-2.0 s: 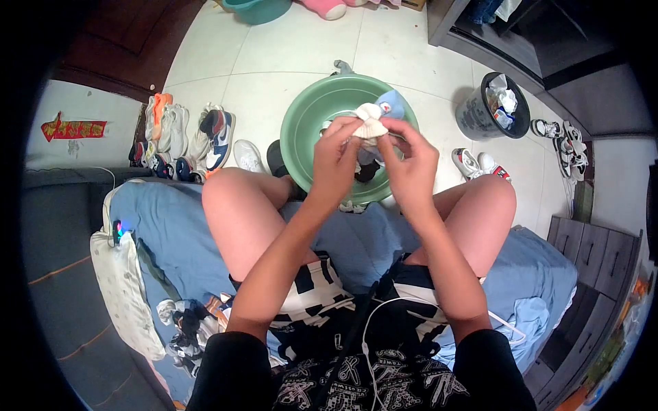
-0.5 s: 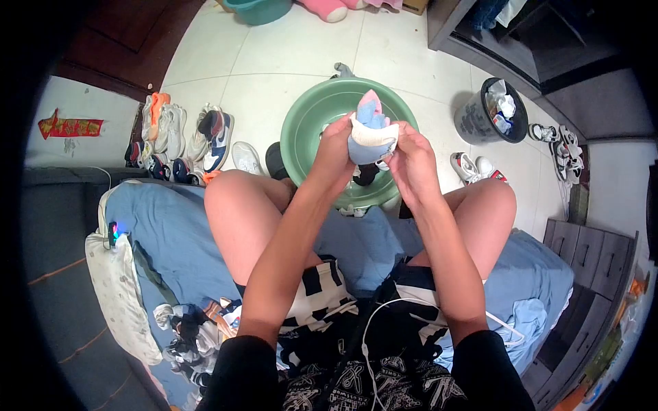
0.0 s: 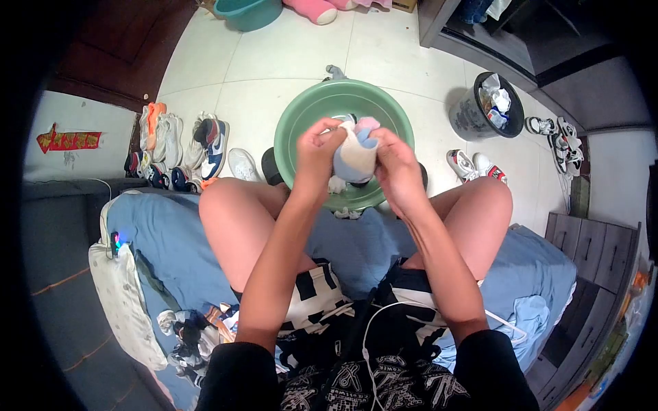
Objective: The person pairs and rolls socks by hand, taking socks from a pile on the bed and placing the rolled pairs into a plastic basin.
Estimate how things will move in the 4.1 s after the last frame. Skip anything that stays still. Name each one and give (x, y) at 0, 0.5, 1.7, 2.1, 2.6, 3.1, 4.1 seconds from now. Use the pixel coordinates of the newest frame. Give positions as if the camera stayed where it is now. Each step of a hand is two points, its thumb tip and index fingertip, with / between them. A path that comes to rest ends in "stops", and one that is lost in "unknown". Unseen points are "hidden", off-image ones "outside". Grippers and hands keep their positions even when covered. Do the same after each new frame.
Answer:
blue, cream and pink socks: (356, 150) (359, 156) (380, 139) hidden hidden hidden hidden
white socks with blue trim: (168, 322) (168, 322) (168, 322) (168, 322) (161, 326) (170, 313) (380, 152)
left hand: (345, 130)/(348, 127) (348, 132)/(359, 132) (325, 128)/(328, 126) (274, 153)/(278, 144) (162, 321)/(157, 323) (165, 316)/(160, 325) (362, 156)/(370, 128)
right hand: (376, 140)/(363, 140) (371, 149)/(353, 141) (385, 134)/(383, 138) (387, 126)/(383, 122) (387, 141)/(379, 137) (387, 150)/(381, 147) (367, 158)/(364, 149)

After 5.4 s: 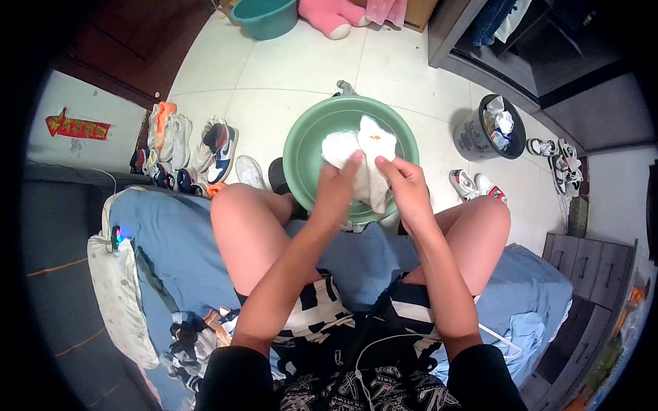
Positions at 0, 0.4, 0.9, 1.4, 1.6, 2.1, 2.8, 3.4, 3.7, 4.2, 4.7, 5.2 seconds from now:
white socks with blue trim: (364, 154) (370, 150) (379, 154) (378, 171) (384, 166) (353, 163) (363, 163) (365, 169) (359, 184) (369, 176) (360, 181) (363, 186)
left hand: (356, 150)/(361, 156) (330, 149)/(316, 136) (341, 146)/(354, 160) (362, 162)/(373, 163) (369, 171)/(378, 154) (349, 166)/(347, 149) (343, 156)/(350, 143) (347, 154)/(351, 150) (336, 149)/(343, 149) (349, 140)/(357, 141) (333, 148)/(340, 148) (352, 153)/(356, 153)
right hand: (379, 158)/(369, 164) (391, 157)/(377, 153) (412, 175)/(406, 148) (406, 169)/(400, 144) (414, 168)/(408, 143) (376, 173)/(374, 153) (387, 163)/(378, 147) (381, 170)/(381, 151) (367, 181)/(353, 163) (391, 170)/(383, 159) (374, 166)/(369, 158) (371, 169)/(369, 163)

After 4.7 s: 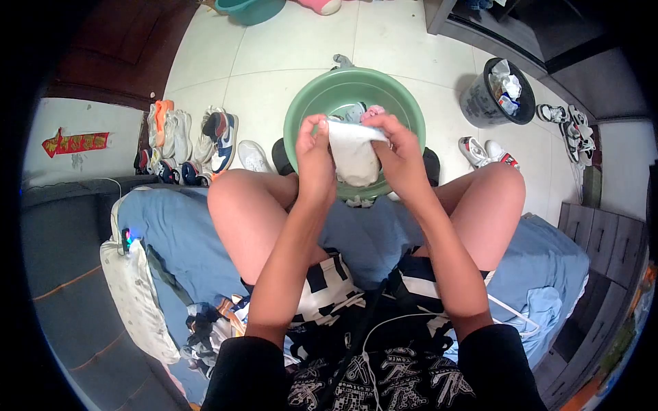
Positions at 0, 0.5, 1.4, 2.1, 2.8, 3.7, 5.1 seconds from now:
white socks with blue trim: (355, 152) (359, 157) (387, 118) hidden hidden hidden hidden
grey dotted socks: hidden hidden hidden hidden (186, 362) (181, 320) (352, 131)
left hand: (324, 120)/(333, 120) (345, 124)/(350, 124) (311, 119)/(318, 112) (234, 170)/(243, 160) (192, 347)/(194, 348) (204, 333)/(155, 306) (290, 117)/(304, 111)
right hand: (370, 136)/(364, 127) (369, 139)/(366, 133) (388, 129)/(397, 120) (352, 126)/(346, 121) (331, 150)/(333, 137) (337, 150)/(332, 142) (379, 137)/(371, 129)

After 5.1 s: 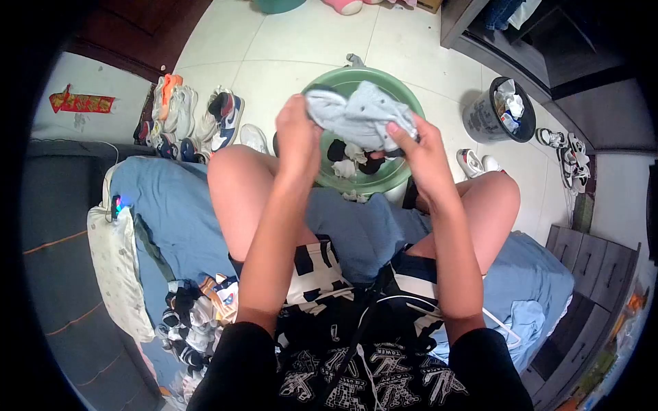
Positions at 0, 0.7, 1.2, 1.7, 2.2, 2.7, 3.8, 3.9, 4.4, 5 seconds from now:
grey dotted socks: (363, 117) (380, 121) (368, 117) (427, 114) (388, 125) (382, 105) (358, 135) stops
left hand: (304, 95)/(319, 92) (320, 101)/(329, 93) (330, 97)/(346, 103) (312, 97)/(331, 99) (328, 97)/(377, 103) (331, 111)/(346, 89) (329, 126)/(328, 112) (326, 128)/(329, 115) (336, 127)/(337, 111) (323, 118)/(324, 108)
right hand: (388, 125)/(381, 118) (417, 110)/(404, 104) (424, 104)/(396, 115) (454, 113)/(431, 88) (455, 113)/(437, 111) (452, 112)/(440, 116) (361, 131)/(359, 112) (362, 142)/(361, 127) (371, 133)/(373, 117) (372, 126)/(376, 118)

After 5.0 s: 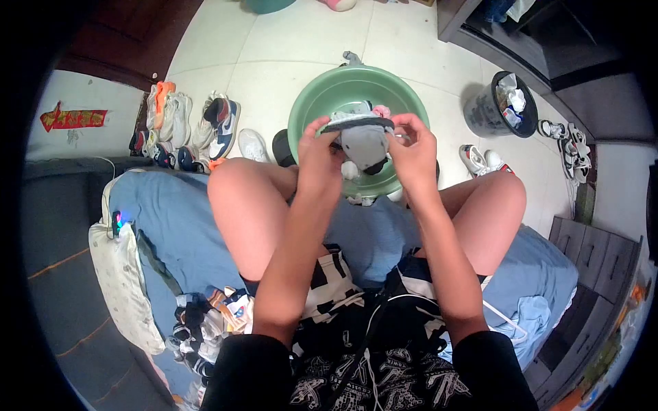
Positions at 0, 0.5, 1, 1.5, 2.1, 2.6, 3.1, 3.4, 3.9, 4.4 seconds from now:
grey dotted socks: (363, 139) (369, 157) (356, 184) (427, 113) (372, 125) (353, 122) (353, 122) (353, 122) (353, 122) hidden
black and white striped sock: hidden hidden hidden hidden hidden hidden (176, 335) (176, 335) (177, 332) (165, 304)
black and white striped sock: hidden hidden hidden hidden hidden hidden (177, 334) (177, 334) (180, 330) (184, 304)
left hand: (330, 128)/(330, 116) (356, 124)/(360, 117) (328, 121)/(339, 130) (283, 114)/(295, 117) (365, 125)/(370, 125) (346, 136)/(354, 144) (259, 299)/(257, 292) (174, 339)/(165, 336) (183, 330)/(176, 334) (140, 306)/(146, 291)
right hand: (382, 135)/(385, 126) (385, 147)/(378, 136) (371, 141)/(359, 153) (444, 112)/(436, 111) (385, 128)/(388, 125) (389, 136)/(384, 139) (381, 134)/(375, 135) (374, 140)/(368, 141) (387, 134)/(380, 135) (380, 139)/(372, 138)

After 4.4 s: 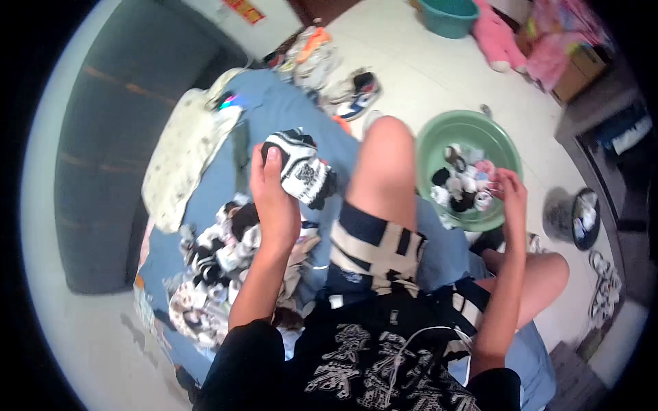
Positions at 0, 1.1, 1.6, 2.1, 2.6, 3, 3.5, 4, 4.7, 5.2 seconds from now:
black and white striped sock: (297, 164) (533, 144) (519, 148) (511, 168) (514, 176) (527, 207) (484, 128) (483, 122) (494, 153) (500, 146)
black and white striped sock: (309, 180) (532, 149) (519, 154) (502, 176) (513, 197) (493, 187) (458, 200) (448, 205) (518, 161) (532, 166)
left hand: (272, 147)/(286, 142) (523, 160)/(528, 141) (503, 137)/(510, 138) (509, 124)/(514, 140) (500, 134)/(498, 133) (528, 219)/(536, 187) (491, 133)/(493, 135) (490, 120)/(488, 113) (489, 135)/(493, 145) (505, 137)/(503, 140)
right hand: (503, 174)/(496, 171) (530, 160)/(532, 156) (536, 170)/(538, 164) (546, 181)/(546, 177) (542, 186)/(543, 187) (540, 191)/(541, 189) (477, 199)/(473, 197) (458, 216)/(462, 215) (532, 161)/(525, 150) (539, 166)/(540, 161)

